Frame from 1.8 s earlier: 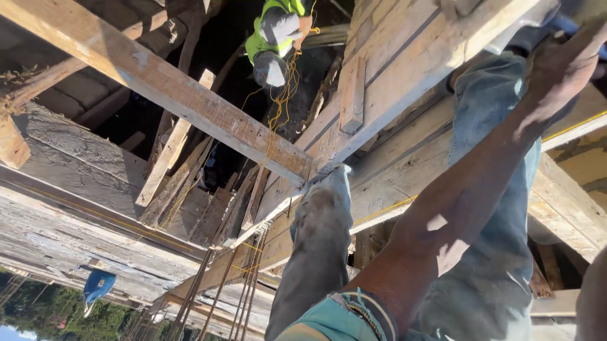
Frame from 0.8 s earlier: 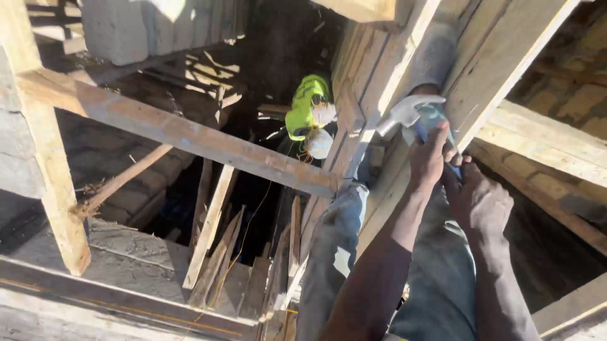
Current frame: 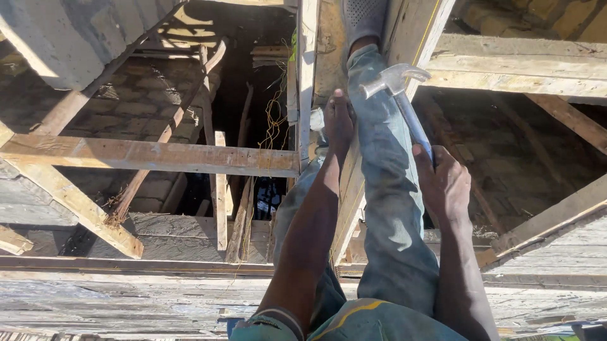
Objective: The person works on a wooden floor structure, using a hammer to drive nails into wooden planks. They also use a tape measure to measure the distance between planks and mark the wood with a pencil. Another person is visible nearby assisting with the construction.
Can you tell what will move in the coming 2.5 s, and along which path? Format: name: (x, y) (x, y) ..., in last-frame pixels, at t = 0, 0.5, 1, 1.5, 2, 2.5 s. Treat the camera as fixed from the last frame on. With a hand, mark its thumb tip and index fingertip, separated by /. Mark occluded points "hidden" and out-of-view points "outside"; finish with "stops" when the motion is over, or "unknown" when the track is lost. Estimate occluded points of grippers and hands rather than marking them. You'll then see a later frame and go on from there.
steel claw hammer: (406, 106) (426, 116) (433, 102) outside outside outside
left hand: (339, 91)/(348, 111) (306, 70)/(300, 58) (324, 72)/(321, 77) outside outside outside
right hand: (416, 147)/(423, 163) (437, 148)/(444, 177) (443, 143)/(449, 171) (419, 10)/(430, 20) outside outside

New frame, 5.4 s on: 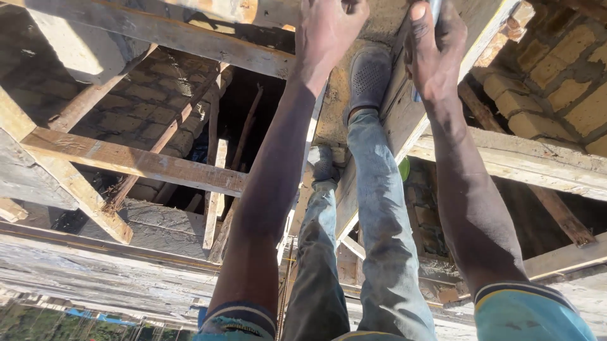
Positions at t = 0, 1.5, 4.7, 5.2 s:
steel claw hammer: (434, 13) (347, 117) (324, 78) (331, 91)
steel nail: hidden (342, 7) (368, 9) (368, 9)
left hand: (361, 4)/(358, 11) outside unknown
right hand: (413, 10)/(414, 25) (350, 127)/(325, 126) (319, 90)/(297, 103) (331, 94)/(309, 115)

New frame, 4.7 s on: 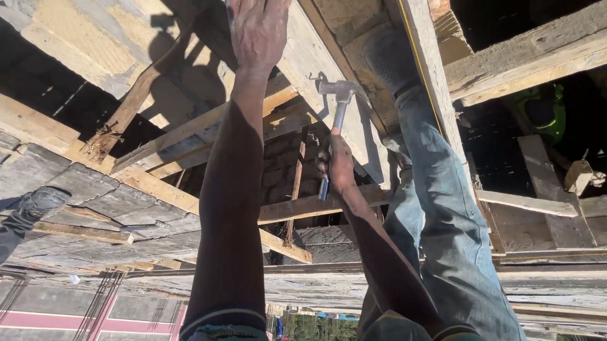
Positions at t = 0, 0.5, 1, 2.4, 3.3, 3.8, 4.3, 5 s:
steel claw hammer: (339, 118) (344, 130) (357, 128) (333, 114) (343, 115) (400, 114) outside outside
right hand: (340, 130)/(330, 149) (345, 133)/(340, 157) (360, 134)/(349, 155) (353, 127)/(339, 142) (343, 122)/(340, 146) (398, 127)/(405, 128) outside outside

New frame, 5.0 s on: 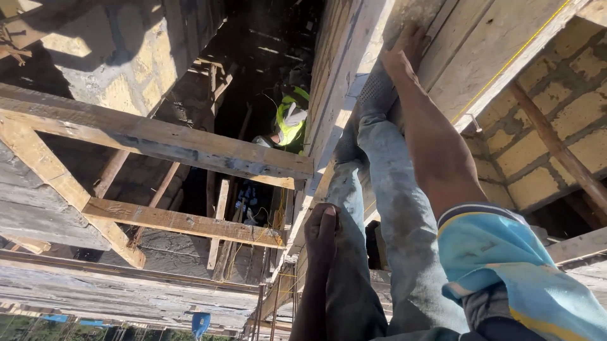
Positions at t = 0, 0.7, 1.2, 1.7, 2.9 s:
red and black tape measure: hidden (349, 206) (412, 136) outside (325, 26)
left hand: (329, 209)/(338, 214) (343, 180)/(349, 163) (439, 128)/(417, 128) unknown
right hand: (385, 45)/(411, 21) (353, 210)/(343, 176) (413, 152)/(412, 124) (484, 118)/(471, 127) outside

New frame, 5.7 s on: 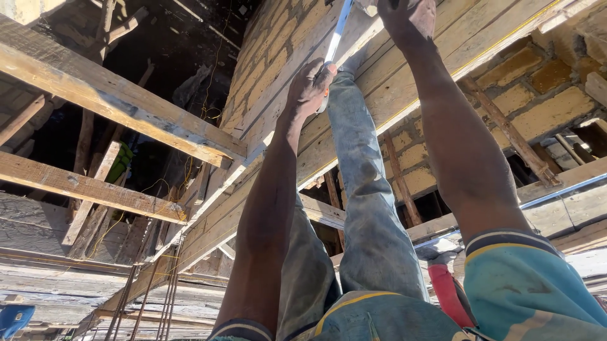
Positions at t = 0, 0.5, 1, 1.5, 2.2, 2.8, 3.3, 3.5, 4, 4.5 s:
red and black tape measure: (325, 83) (341, 75) (361, 63) (360, 66) (358, 53) (361, 56) (365, 57) (366, 56) (348, 73) (307, 137)
short pencil: hidden hidden (348, 25) (348, 26) (371, 54) (392, 78) hidden hidden hidden (441, 64)
left hand: (331, 65)/(329, 78) (340, 45)/(342, 38) (358, 24)/(370, 24) (360, 25)/(370, 35) (347, 25)/(365, 24) (357, 23)/(366, 40) (361, 22)/(366, 45) (359, 20)/(366, 43) (332, 45)/(351, 40) (296, 114)/(310, 111)

